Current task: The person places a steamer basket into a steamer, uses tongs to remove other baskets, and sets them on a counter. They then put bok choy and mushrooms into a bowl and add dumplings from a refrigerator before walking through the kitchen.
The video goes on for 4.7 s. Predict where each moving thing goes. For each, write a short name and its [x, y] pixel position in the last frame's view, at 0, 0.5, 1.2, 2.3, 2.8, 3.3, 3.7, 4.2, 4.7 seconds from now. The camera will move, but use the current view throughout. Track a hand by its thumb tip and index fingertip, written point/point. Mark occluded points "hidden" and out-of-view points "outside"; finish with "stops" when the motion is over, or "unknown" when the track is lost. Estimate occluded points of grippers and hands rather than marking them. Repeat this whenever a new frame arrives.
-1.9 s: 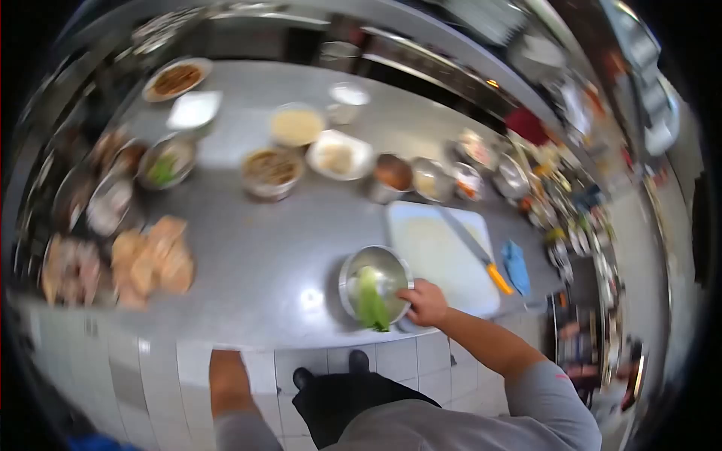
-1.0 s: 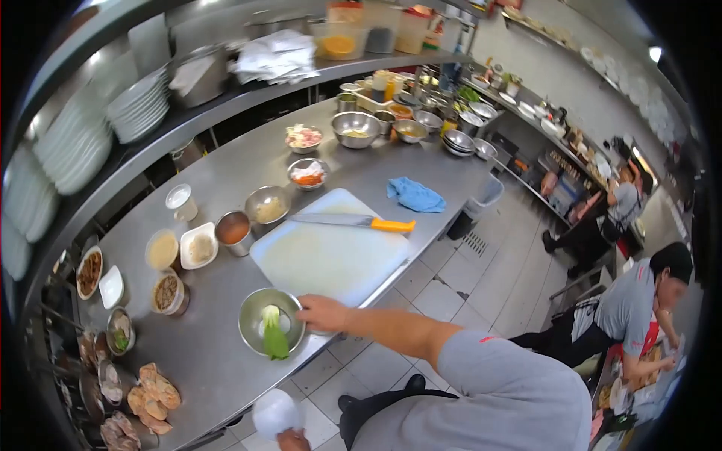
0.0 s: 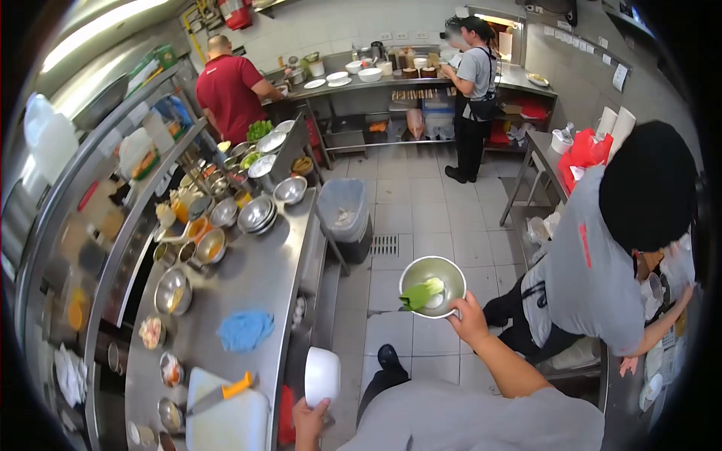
steel mixing bowl with bok choy: [432, 288] [452, 220] [450, 133] [454, 118] [452, 110] [458, 108] [461, 126] [442, 201] [412, 282]
white bowl: [322, 377] [370, 215] [381, 116] [400, 70] [399, 72] [399, 72] [399, 72] hidden hidden
left hand: [327, 397]/[324, 393] [364, 225]/[361, 224] [384, 113]/[381, 113] [403, 69]/[401, 68] [374, 52]/[380, 52] [397, 110]/[395, 113] [405, 135]/[403, 136] [436, 166]/[432, 168] [471, 240]/[474, 246]
right hand: [446, 314]/[451, 305] [456, 245]/[462, 237] [455, 146]/[458, 142] [442, 123]/[446, 120] [442, 115]/[445, 111] [445, 113]/[449, 109] [444, 129]/[447, 126] [418, 199]/[420, 198] [394, 264]/[392, 270]

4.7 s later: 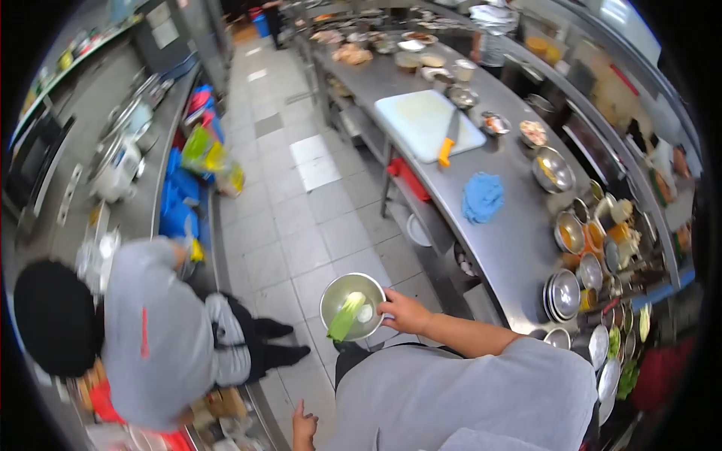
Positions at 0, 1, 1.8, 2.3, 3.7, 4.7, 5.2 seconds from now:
steel mixing bowl with bok choy: [353, 307] [393, 158] [294, 100] [265, 90] [245, 56] [249, 46] [245, 45]
left hand: [316, 409]/[311, 404] [383, 154]/[396, 138] [278, 101]/[280, 112] [255, 92]/[256, 96] [240, 57]/[241, 58] [244, 47]/[246, 48] [239, 46]/[240, 48]
right hand: [382, 321]/[380, 311] [407, 183]/[407, 167] [304, 101]/[304, 95] [300, 74]/[306, 62] [309, 6]/[310, 5] outside [272, 13]/[274, 12]

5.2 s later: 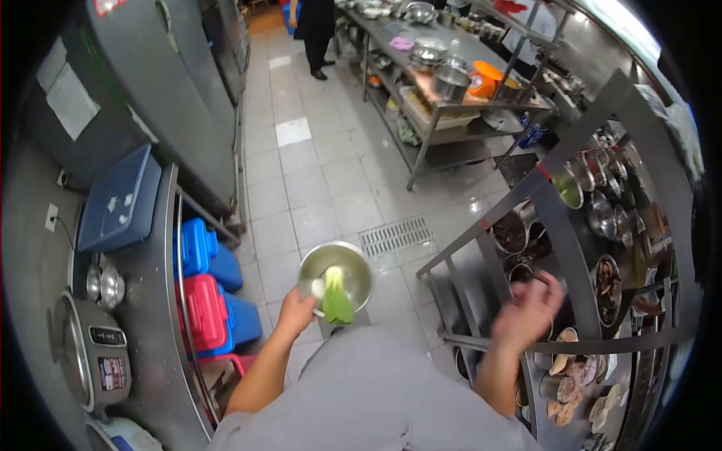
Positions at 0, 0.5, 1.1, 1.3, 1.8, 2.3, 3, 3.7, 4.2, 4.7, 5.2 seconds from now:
steel mixing bowl with bok choy: [335, 280] [321, 224] [320, 93] [314, 74] [299, 49] [290, 36] [264, 13] [258, 11] [254, 12] [256, 5] [246, 6]
brown mushroom pieces: hidden [316, 209] [323, 87] [317, 69] [304, 46] [293, 34] [263, 12] [257, 10] [252, 12] [253, 5] [243, 6]
grey refrigerator door: [180, 96] [180, 96] [180, 96] [180, 96] [180, 96] [180, 96] [180, 96] [184, 38] [205, 11] outside [213, 0]
left hand: [314, 292]/[316, 289] [299, 233]/[304, 232] [250, 201]/[248, 200] [254, 186]/[253, 191] [247, 81]/[248, 83] [211, 57]/[210, 57] [212, 14]/[207, 10] [198, 4]/[195, 7] outside outside [191, 2]/[184, 5]
right hand: [534, 279]/[541, 272] [348, 247]/[350, 219] [330, 109]/[330, 99] [326, 90]/[327, 83] [299, 58]/[304, 53] [291, 41]/[294, 37] [271, 14]/[270, 11] [267, 11]/[265, 8] [264, 10]/[261, 8] [265, 4]/[261, 1] [255, 5]/[254, 2]

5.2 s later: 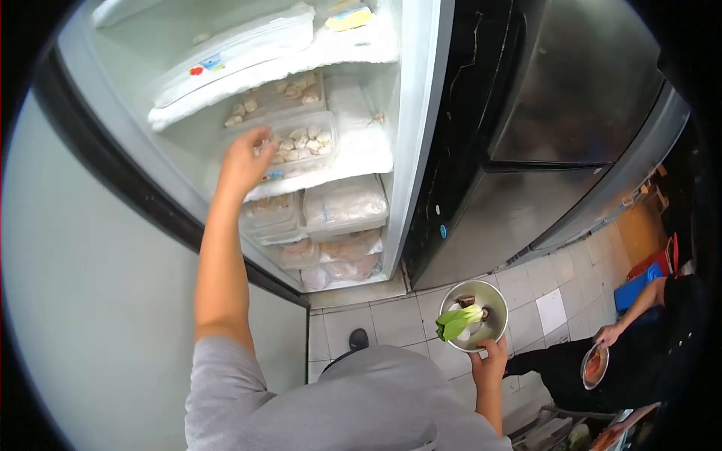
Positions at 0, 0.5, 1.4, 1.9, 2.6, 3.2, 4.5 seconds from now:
steel mixing bowl with bok choy: [473, 316] [447, 286] [405, 249] [394, 254] [341, 261] [325, 278] [504, 291]
brown mushroom pieces: [474, 306] [451, 275] [405, 234] hidden hidden hidden hidden
grey refrigerator door: [118, 304] [118, 304] [118, 304] [118, 304] [118, 304] [118, 304] [172, 315]
handful of white dumplings: [271, 149] [280, 147] [392, 210] [393, 232] [338, 247] [312, 269] [505, 293]
left hand: [279, 152]/[269, 136] [285, 162]/[289, 141] [397, 206]/[397, 199] [375, 214]/[379, 207] [327, 266]/[328, 242] [298, 280]/[290, 267] [221, 412]/[220, 396]
right hand: [467, 349]/[480, 342] [447, 320]/[457, 311] [421, 282]/[427, 271] [411, 286]/[417, 273] [367, 287]/[365, 276] [357, 303]/[349, 291] [515, 317]/[519, 308]

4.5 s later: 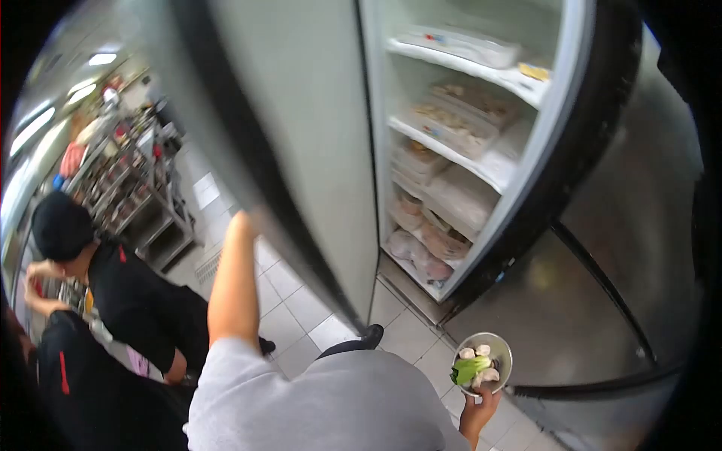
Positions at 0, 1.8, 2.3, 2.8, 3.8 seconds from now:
steel mixing bowl with bok choy: [482, 364] [251, 135] [220, 118] [214, 109] [177, 98]
grey refrigerator door: [299, 152] [312, 88] hidden hidden hidden
handful of white dumplings: [478, 361] [250, 134] [220, 117] [214, 109] [176, 98]
left hand: [267, 182]/[276, 181] [206, 271]/[206, 274] [204, 231]/[205, 236] [177, 157]/[175, 156] [163, 147]/[165, 149]
right hand: [463, 394]/[473, 390] [259, 142]/[259, 135] [227, 121]/[226, 117] [217, 113]/[217, 110] [181, 98]/[181, 96]

